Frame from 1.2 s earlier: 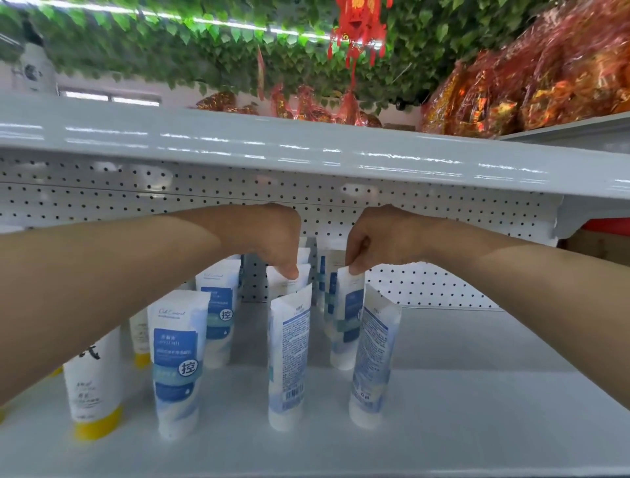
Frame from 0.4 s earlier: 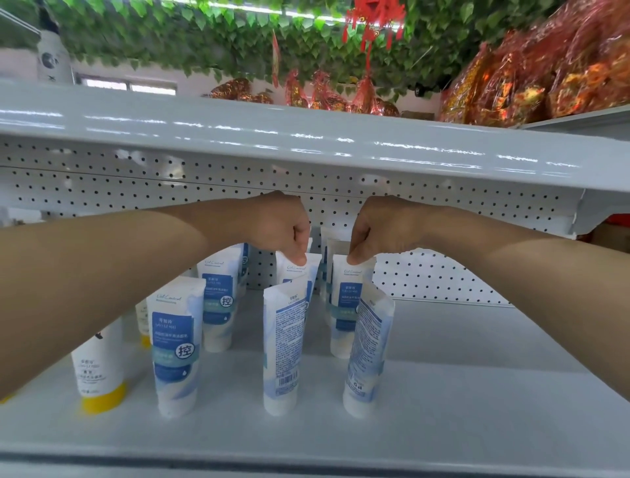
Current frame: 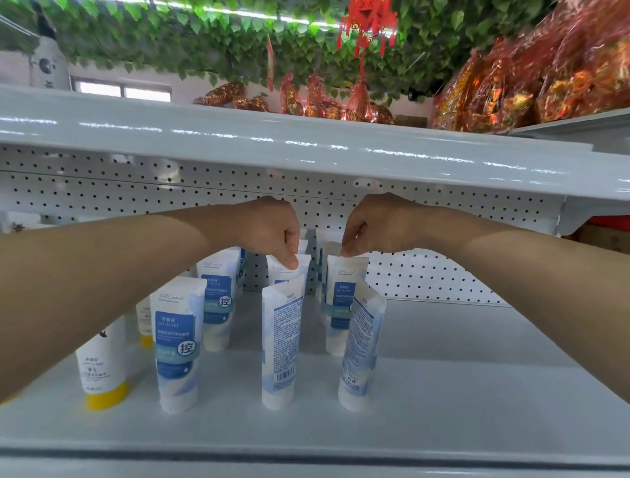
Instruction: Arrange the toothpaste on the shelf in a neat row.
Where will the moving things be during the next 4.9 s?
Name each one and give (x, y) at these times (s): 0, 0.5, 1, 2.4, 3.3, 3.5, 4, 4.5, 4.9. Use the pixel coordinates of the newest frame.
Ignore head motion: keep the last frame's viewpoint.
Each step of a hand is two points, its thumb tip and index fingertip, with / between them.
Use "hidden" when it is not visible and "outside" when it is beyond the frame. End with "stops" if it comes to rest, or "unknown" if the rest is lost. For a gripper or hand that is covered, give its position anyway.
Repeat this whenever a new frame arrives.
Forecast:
white and blue tube: (177, 344) (177, 344) (177, 344) (177, 344) (177, 344) (176, 342) (180, 341) (187, 344) (192, 343)
left hand: (299, 265)/(294, 256) (328, 264)/(322, 256) (320, 266)/(307, 289) (301, 293)/(291, 282) (250, 280)/(246, 262) (217, 297)/(212, 276) (201, 303)/(201, 276) (205, 303)/(210, 274) (213, 304)/(214, 277)
right hand: (338, 251)/(343, 246) (344, 258)/(346, 263) (366, 274)/(353, 291) (360, 288)/(362, 286) (305, 276)/(313, 267) (288, 283)/(299, 272) (279, 289)/(288, 281) (270, 291)/(279, 282) (270, 291)/(280, 282)

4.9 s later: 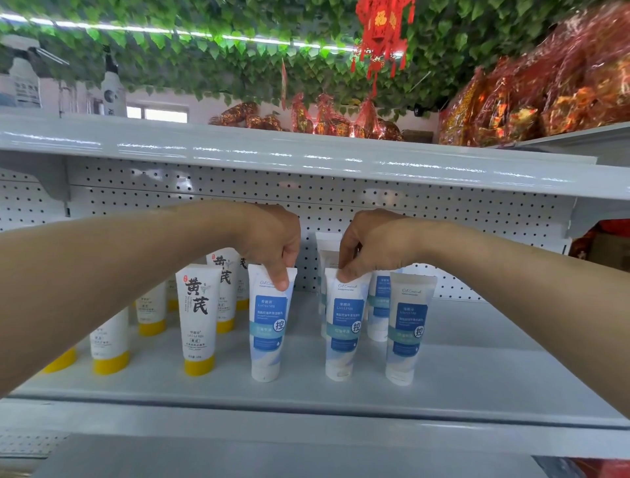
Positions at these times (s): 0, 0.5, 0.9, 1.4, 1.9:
left hand: (291, 288)/(288, 267) (294, 288)/(289, 268) (287, 294)/(282, 271) (284, 293)/(274, 270) (280, 295)/(273, 273)

